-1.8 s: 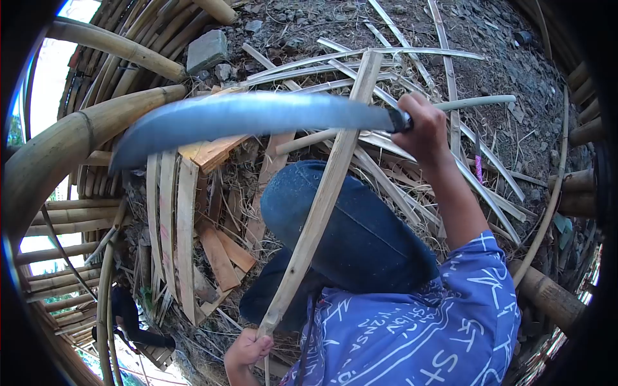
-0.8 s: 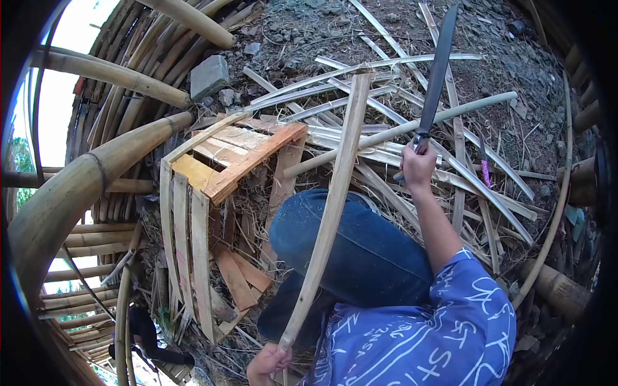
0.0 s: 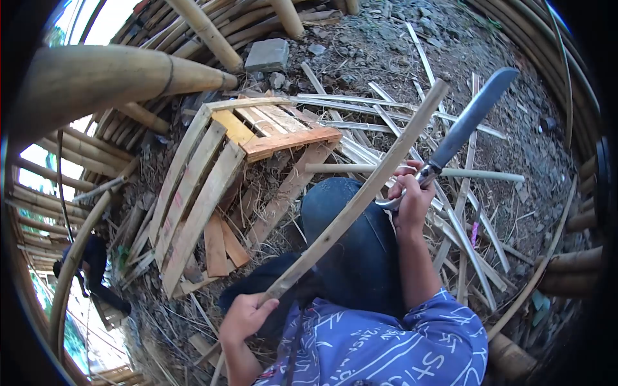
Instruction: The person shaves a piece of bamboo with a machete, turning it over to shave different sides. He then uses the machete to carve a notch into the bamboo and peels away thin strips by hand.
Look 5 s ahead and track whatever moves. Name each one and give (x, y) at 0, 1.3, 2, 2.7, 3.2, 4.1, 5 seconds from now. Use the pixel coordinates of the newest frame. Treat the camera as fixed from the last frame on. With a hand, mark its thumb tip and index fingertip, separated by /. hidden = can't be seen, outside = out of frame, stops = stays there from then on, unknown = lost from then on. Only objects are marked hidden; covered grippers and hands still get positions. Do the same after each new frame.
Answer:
machete: (454, 141) (424, 159) (423, 165) (429, 164) (436, 119) (376, 150) (389, 147)
long flat bamboo slat: (343, 220) (320, 236) (298, 239) (328, 233) (334, 217) (338, 210) (319, 218)
left hand: (275, 299)/(272, 303) (304, 265)/(297, 266) (308, 259)/(295, 253) (315, 255)/(306, 245) (309, 228)/(301, 223) (311, 222)/(305, 214) (303, 230)/(295, 227)
right hand: (403, 173)/(408, 160) (400, 184)/(404, 174) (401, 186)/(405, 175) (400, 191)/(405, 176) (392, 213)/(398, 206) (399, 205)/(385, 225) (385, 241)/(389, 230)

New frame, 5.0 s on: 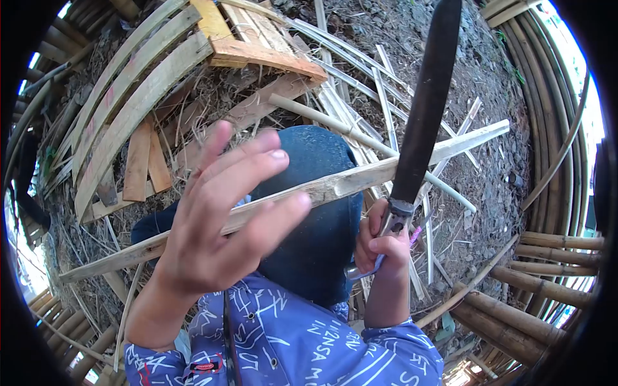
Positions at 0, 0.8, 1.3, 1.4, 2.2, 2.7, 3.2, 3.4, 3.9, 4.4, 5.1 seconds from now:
machete: (422, 130) (407, 132) (407, 127) (406, 128) (411, 147) (433, 144) (426, 140) (426, 141) (436, 144) (422, 144) (383, 150)
long flat bamboo slat: (314, 192) (314, 192) (314, 192) (314, 192) (315, 210) (322, 205) (324, 206) (325, 206) (330, 205) (328, 206) (325, 208)
left hand: (280, 201)/(270, 196) (212, 188)/(181, 102) (270, 196)/(244, 137) (274, 217)/(243, 194) (278, 230)/(261, 228) (285, 228)/(264, 227) (289, 233)/(270, 234) (291, 232)/(272, 234) (290, 230)/(274, 231) stops
right hand: (372, 239)/(377, 225) (363, 241)/(368, 227) (360, 241)/(367, 227) (360, 242)/(368, 228) (369, 242)/(377, 229) (389, 210)/(396, 202) (401, 200)/(408, 195) (403, 202)/(411, 190) (411, 203)/(417, 184) (406, 203)/(410, 192) (380, 216)/(384, 196)

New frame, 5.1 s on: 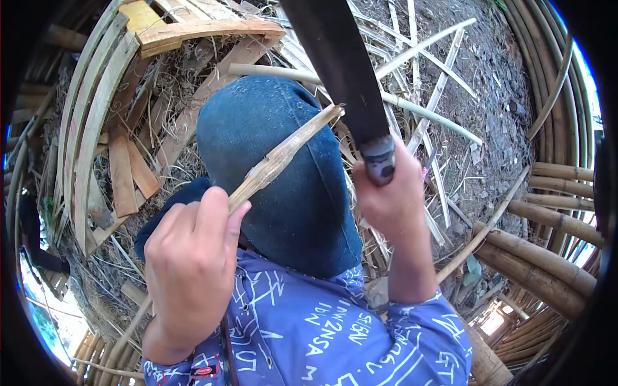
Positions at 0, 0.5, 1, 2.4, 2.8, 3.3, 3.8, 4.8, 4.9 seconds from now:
machete: (350, 82) (320, 97) (326, 91) (304, 86) (220, 103) (345, 76) (395, 41) (432, 64) (418, 59)
long flat bamboo slat: (265, 171) (266, 170) (272, 170) (258, 188) (244, 197) (251, 191) (267, 191) (269, 145) (264, 153)
left hand: (243, 202)/(222, 211) (246, 201)/(225, 212) (245, 201)/(225, 215) (245, 195)/(220, 210) (247, 195)/(221, 209) (248, 198)/(221, 211) (261, 199)/(233, 209) (242, 180)/(228, 198) (248, 185)/(228, 199)
right hand: (366, 164)/(366, 138) (351, 175)/(353, 165) (351, 179)/(350, 153) (339, 193)/(334, 161) (329, 200)/(332, 176) (313, 195)/(328, 170) (289, 182)/(327, 158) (417, 151)/(426, 132) (403, 148)/(409, 130)

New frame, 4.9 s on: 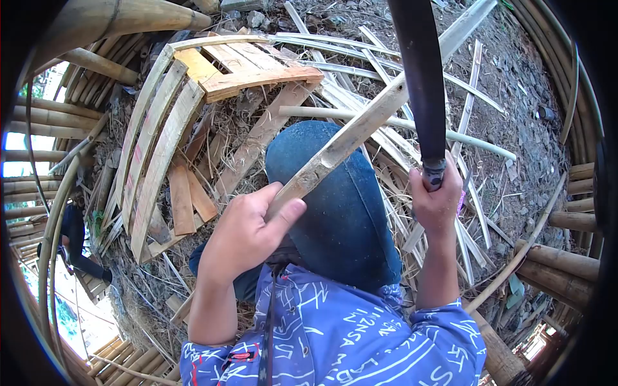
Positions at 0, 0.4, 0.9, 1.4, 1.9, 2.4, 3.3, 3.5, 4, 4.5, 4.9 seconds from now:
machete: (425, 92) (443, 87) (452, 90) (431, 94) (428, 97) (423, 97) (426, 101) (437, 99) (418, 103) (411, 101) (399, 104)
long flat bamboo slat: (311, 174) (317, 173) (314, 178) (311, 177) (304, 180) (301, 182) (300, 180) (300, 179) (297, 180) (293, 181) (292, 182)
left hand: (301, 199)/(286, 211) (302, 205)/(267, 201) (291, 217)/(271, 188) (264, 212)/(266, 189) (264, 212)/(269, 190) (268, 211)/(271, 194) (268, 214)/(272, 192) (267, 212)/(272, 188) (267, 212)/(270, 191) stops
right hand: (422, 169)/(426, 153) (429, 134)/(439, 136) (441, 145)/(448, 138) (431, 153)/(434, 140) (430, 142)/(435, 129) (428, 143)/(429, 127) (427, 152)/(430, 132) (431, 151)/(433, 129) (423, 153)/(423, 129) (420, 147)/(421, 125) (417, 153)/(415, 128)

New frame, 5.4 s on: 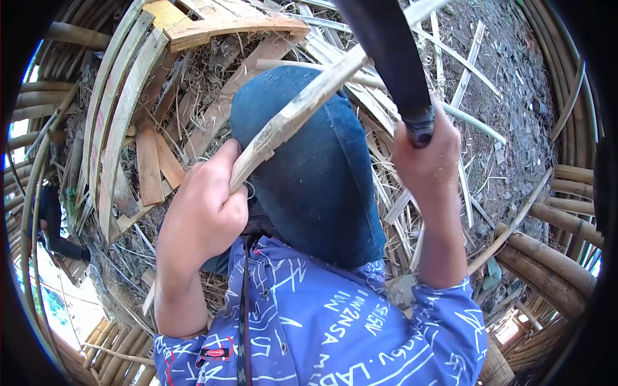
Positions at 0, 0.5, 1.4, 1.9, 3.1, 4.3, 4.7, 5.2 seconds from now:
machete: (396, 60) (379, 58) (360, 52) (325, 56) (347, 50) (413, 14) (374, 28) (367, 36)
long flat bamboo slat: (264, 145) (263, 145) (268, 137) (261, 125) (255, 115) (281, 125) stops
left hand: (233, 180)/(236, 163) (234, 180)/(235, 164) (236, 177)/(235, 164) (232, 164)/(234, 158) (227, 156)/(230, 146) (253, 159)/(234, 156) (253, 163)/(236, 153) (248, 152)/(237, 155)
right hand: (410, 119)/(412, 89) (400, 121)/(400, 90) (383, 124)/(385, 101) (372, 129)/(372, 97) (356, 134)/(361, 121) (391, 100)/(401, 114) (391, 117)/(403, 102) (385, 116)/(389, 95)

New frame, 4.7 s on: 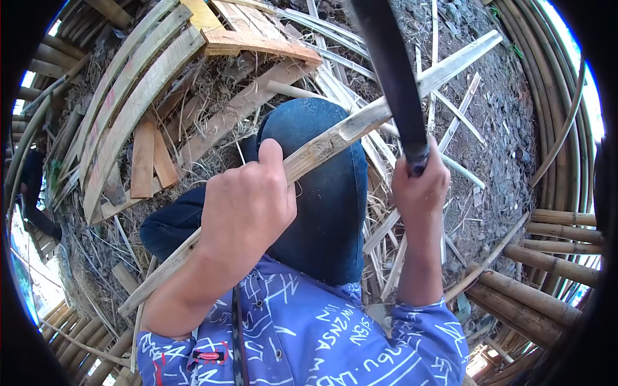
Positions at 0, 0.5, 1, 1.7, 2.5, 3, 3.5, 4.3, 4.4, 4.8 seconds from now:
machete: (398, 82) (391, 88) (400, 93) (395, 106) (381, 110) (379, 110) (386, 111) (372, 116) (383, 105) (380, 99)
long flat bamboo slat: (314, 152) (313, 153) (309, 153) (308, 153) (306, 146) (296, 149) (295, 145) (290, 142) (291, 140) (289, 138)
left hand: (276, 179)/(265, 167) (275, 168)/(267, 169) (274, 167)/(266, 167) (270, 174)/(265, 161) (269, 170)/(262, 161) (263, 168)/(257, 153) (264, 164)/(257, 152) (259, 163)/(252, 149) stops
right hand: (397, 158)/(408, 147) (392, 157)/(398, 140) (393, 158)/(400, 138) (390, 167)/(391, 149) (390, 177)/(390, 157) (385, 173)/(384, 154) (382, 176)/(387, 170) (377, 179)/(376, 162) (377, 174)/(381, 166) (377, 168)/(379, 161)

